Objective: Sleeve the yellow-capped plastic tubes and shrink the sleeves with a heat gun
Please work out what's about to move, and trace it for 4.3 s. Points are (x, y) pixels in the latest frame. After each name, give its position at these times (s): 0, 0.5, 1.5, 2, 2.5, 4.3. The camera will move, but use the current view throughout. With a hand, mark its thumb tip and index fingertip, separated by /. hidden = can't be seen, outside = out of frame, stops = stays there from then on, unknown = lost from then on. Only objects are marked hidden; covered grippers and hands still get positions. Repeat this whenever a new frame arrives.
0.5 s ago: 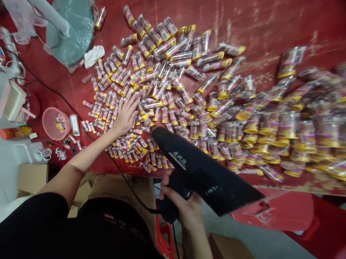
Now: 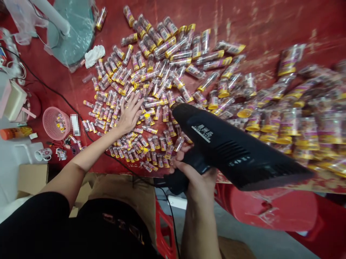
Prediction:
black heat gun: (214, 142) (334, 56) outside outside outside (242, 132)
left hand: (141, 112)/(145, 97) (146, 106)/(150, 89) (148, 104)/(148, 87) (147, 102)/(148, 87) (141, 102)/(148, 89) (155, 96)/(160, 80)
right hand: (172, 163)/(181, 156) (241, 101)/(254, 95) (162, 60)/(169, 48) outside outside (199, 153)/(205, 141)

